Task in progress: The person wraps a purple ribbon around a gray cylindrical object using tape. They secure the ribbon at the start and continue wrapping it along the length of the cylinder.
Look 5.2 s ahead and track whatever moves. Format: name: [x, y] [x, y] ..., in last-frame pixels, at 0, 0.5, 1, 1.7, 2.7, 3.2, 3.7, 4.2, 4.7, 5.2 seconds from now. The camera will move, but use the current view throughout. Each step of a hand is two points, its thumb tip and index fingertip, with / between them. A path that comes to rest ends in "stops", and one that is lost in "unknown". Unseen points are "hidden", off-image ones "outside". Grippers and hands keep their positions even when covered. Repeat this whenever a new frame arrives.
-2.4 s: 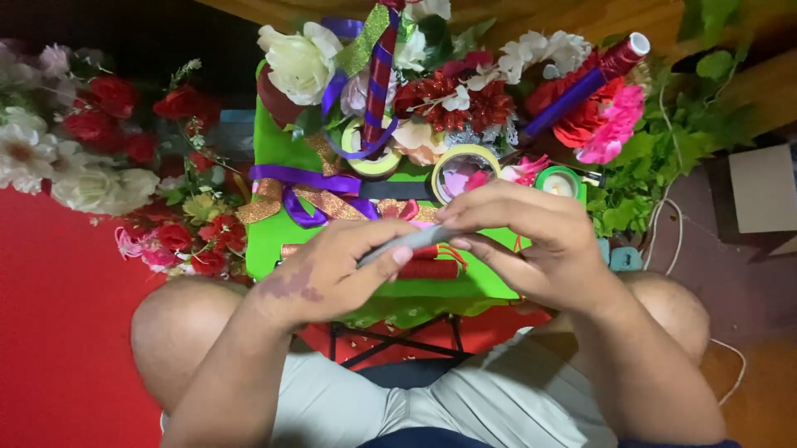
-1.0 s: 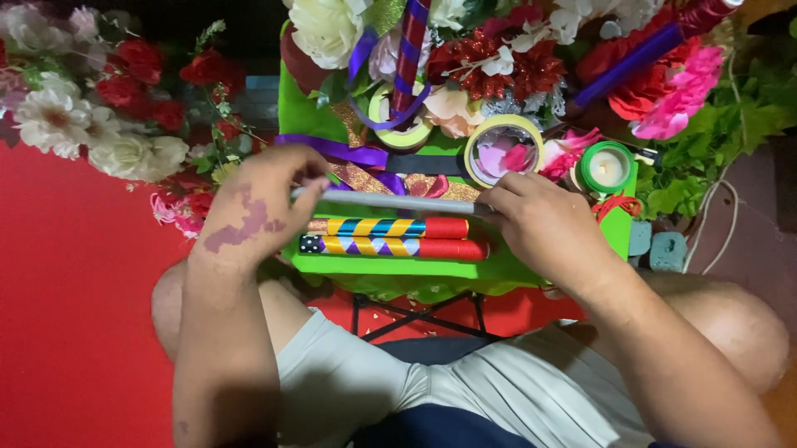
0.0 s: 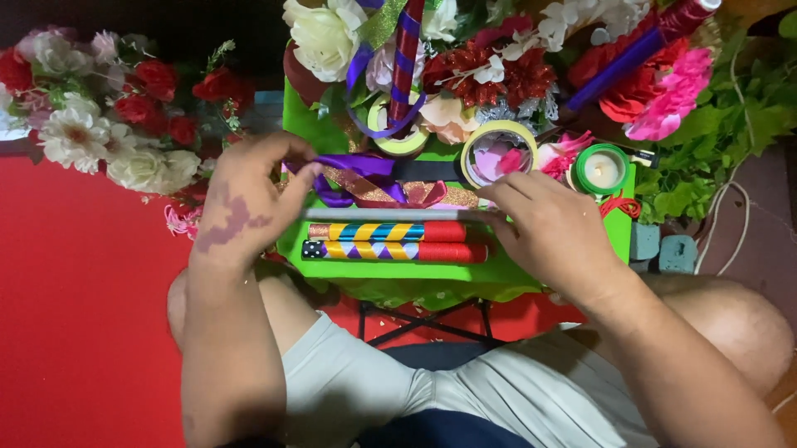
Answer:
purple satin ribbon: [349, 164] [394, 200] [385, 161] [354, 134] [493, 150] [488, 124] [430, 185] [378, 160] [372, 159] [398, 172]
left hand: [313, 168]/[317, 160] [408, 214]/[415, 172] [303, 159]/[311, 140] [197, 105]/[161, 77] [321, 148]/[311, 125] [302, 140]/[291, 114] [368, 157]/[363, 116] [452, 231]/[467, 208] [421, 187]/[427, 183] [347, 144]/[346, 149]
right hand: [494, 216]/[487, 195] [426, 215]/[415, 198] [489, 170]/[500, 138] [551, 176]/[523, 150] [690, 151]/[690, 144] [695, 127]/[701, 105] [524, 174]/[514, 151] [486, 210]/[456, 211] [551, 158]/[556, 141] [528, 159]/[535, 133]

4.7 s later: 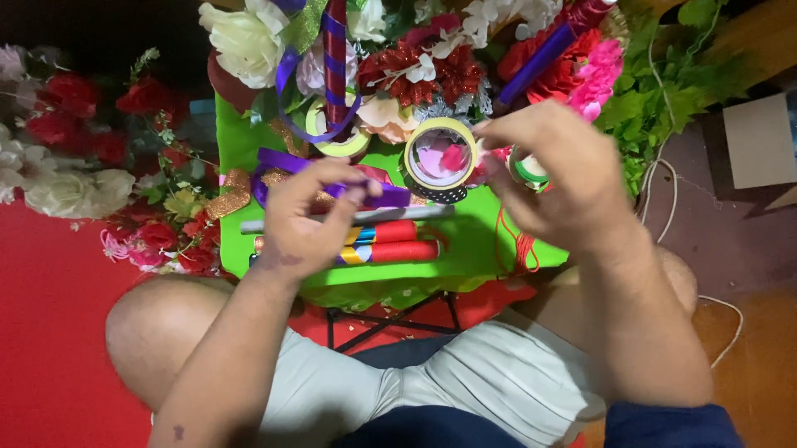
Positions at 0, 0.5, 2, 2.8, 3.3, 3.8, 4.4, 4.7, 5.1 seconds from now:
purple satin ribbon: [305, 167] [336, 177] [319, 170] [310, 168] [313, 168] [314, 167] [311, 171] stops
yellow tape roll: [441, 153] [441, 153] [413, 191] [415, 187] [419, 193] [403, 209] [408, 267] stops
left hand: [363, 190]/[368, 185] [279, 152]/[281, 157] [395, 216]/[400, 197] [393, 225]/[400, 204] [407, 218]/[414, 211] [394, 198]/[404, 219] [411, 229]/[383, 274] [408, 229]/[392, 277] [408, 227]/[379, 275]
right hand: [483, 153]/[484, 136] [467, 154]/[470, 129] [427, 210]/[425, 153] [429, 208]/[428, 152] [443, 186]/[417, 152] [414, 206]/[413, 209] [410, 276]/[409, 263] [408, 277]/[417, 269] [411, 275]/[413, 269]

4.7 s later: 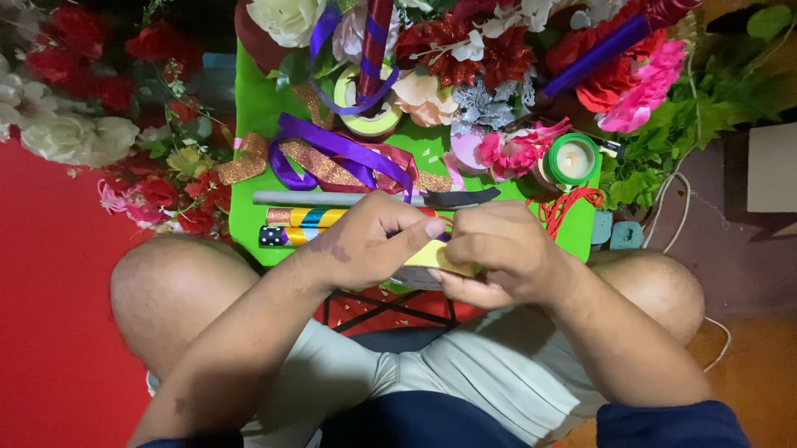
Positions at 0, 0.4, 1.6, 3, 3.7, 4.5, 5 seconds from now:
yellow tape roll: [431, 261] [429, 261] [442, 204] [416, 176] [427, 176] stops
left hand: [438, 220]/[414, 269] [439, 219]/[402, 265] [441, 226]/[455, 216] [444, 220]/[444, 185] [442, 218]/[445, 186] [423, 202]/[434, 190] [431, 213]/[428, 202]
right hand: [435, 272]/[444, 265] [438, 271]/[441, 264] [455, 222]/[464, 204] [458, 187]/[461, 192] [466, 184]/[460, 192] [461, 190]/[455, 202] [448, 203]/[447, 208]

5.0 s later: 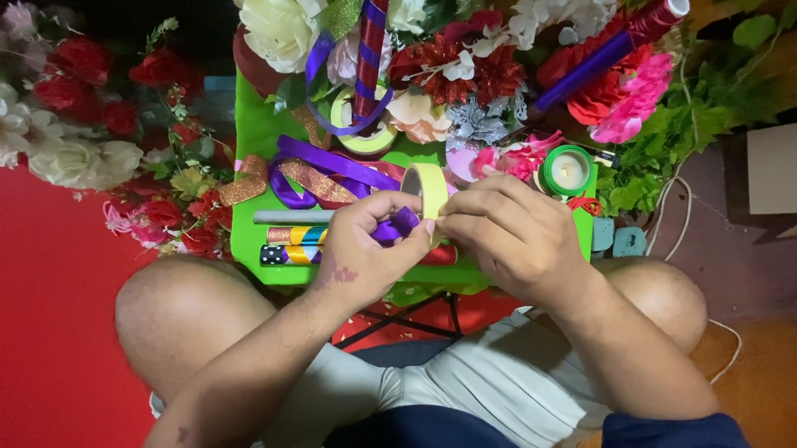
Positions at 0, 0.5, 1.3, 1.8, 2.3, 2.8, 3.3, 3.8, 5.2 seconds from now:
yellow tape roll: [425, 197] [419, 192] [421, 194] [423, 197] [428, 200] [432, 203] [435, 204] [423, 185] [434, 214]
left hand: [429, 229]/[426, 218] [427, 229]/[424, 221] [428, 237]/[422, 227] [434, 233]/[430, 223] [436, 238]/[433, 228] [443, 244]/[442, 230] [443, 245]/[441, 233] [442, 231]/[437, 216] [436, 244]/[438, 228]
right hand: [443, 221]/[443, 225] [442, 213]/[440, 218] [451, 231]/[441, 225] [445, 215]/[444, 220] [456, 215]/[456, 218] [462, 207]/[461, 212] [470, 199]/[468, 210] [455, 230]/[459, 187] [453, 243]/[447, 212]

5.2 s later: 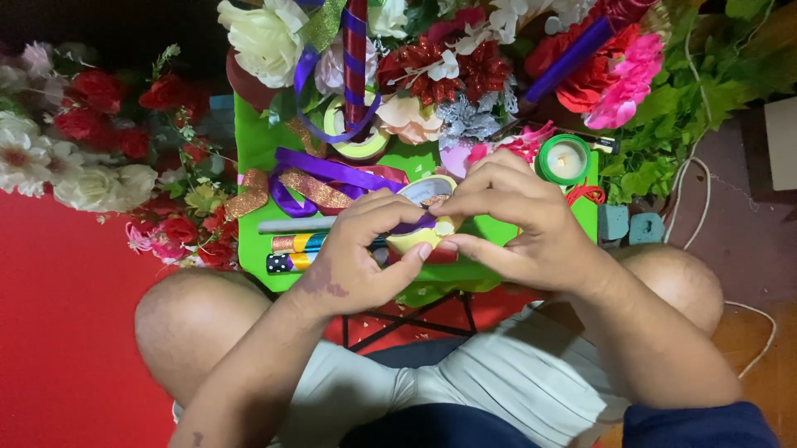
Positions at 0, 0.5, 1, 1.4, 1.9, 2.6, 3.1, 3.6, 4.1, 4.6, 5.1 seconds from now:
purple satin ribbon: [339, 172] [336, 172] [333, 171] [328, 171] [329, 169] [327, 170] [329, 171] [321, 171] [344, 172] [306, 168] [331, 172]
yellow tape roll: [425, 214] [416, 214] [412, 204] [407, 206] [400, 197] [398, 198] [405, 210] [406, 214] [434, 197] [448, 177] [441, 173]
left hand: [430, 243]/[430, 227] [440, 237]/[426, 222] [433, 231]/[419, 220] [427, 228]/[420, 214] [426, 224]/[423, 211] [418, 229]/[418, 224] [419, 240]/[416, 237] [417, 237]/[410, 234] [356, 200]/[358, 138] [373, 188]/[393, 181] [420, 201]/[424, 203]
right hand: [444, 241]/[436, 211] [452, 211]/[441, 198] [451, 212]/[453, 211] [436, 224]/[440, 217] [435, 217]/[438, 214] [434, 218]/[437, 219] [442, 229]/[437, 243] [455, 242]/[450, 238] [456, 236]/[484, 155] [432, 221]/[421, 166] [462, 201]/[464, 189]

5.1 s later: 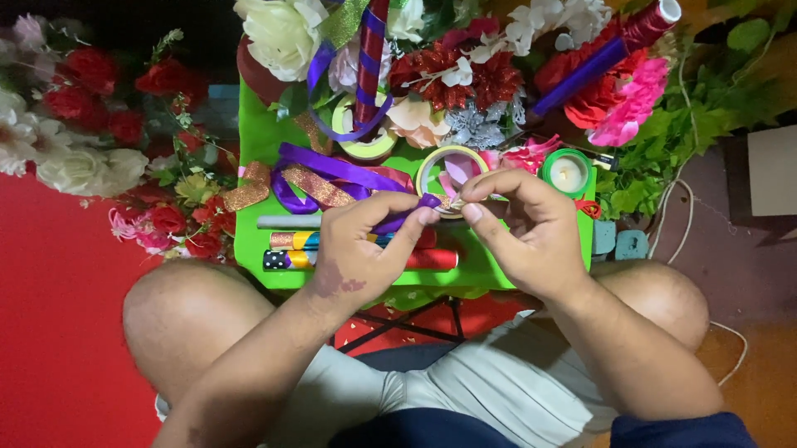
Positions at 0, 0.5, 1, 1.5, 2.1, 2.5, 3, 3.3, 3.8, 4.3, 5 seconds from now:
purple satin ribbon: [342, 171] [340, 170] [340, 170] [340, 169] [342, 169] [342, 169] [343, 171] [343, 172] [344, 172] [336, 166] [435, 168]
small piece of yellow tape: [457, 203] [450, 206] [451, 203] [447, 205] [445, 212] [444, 215] [446, 221] [444, 219] [458, 218] [494, 197] [625, 120]
left hand: [430, 205]/[433, 207] [427, 214]/[436, 211] [426, 208]/[439, 209] [423, 218]/[445, 211] [425, 221]/[446, 214] [428, 222]/[448, 218] [439, 229]/[450, 231] [433, 226]/[447, 224] [435, 225]/[448, 226] [423, 218]/[432, 190] [366, 216]/[366, 207]
right hand: [469, 207]/[472, 195] [461, 206]/[464, 186] [462, 202]/[460, 193] [452, 216]/[455, 196] [451, 215]/[449, 199] [450, 215]/[449, 199] [447, 221]/[443, 204] [448, 224]/[445, 218] [450, 230]/[451, 216] [479, 201]/[489, 195] [600, 136]/[602, 121]

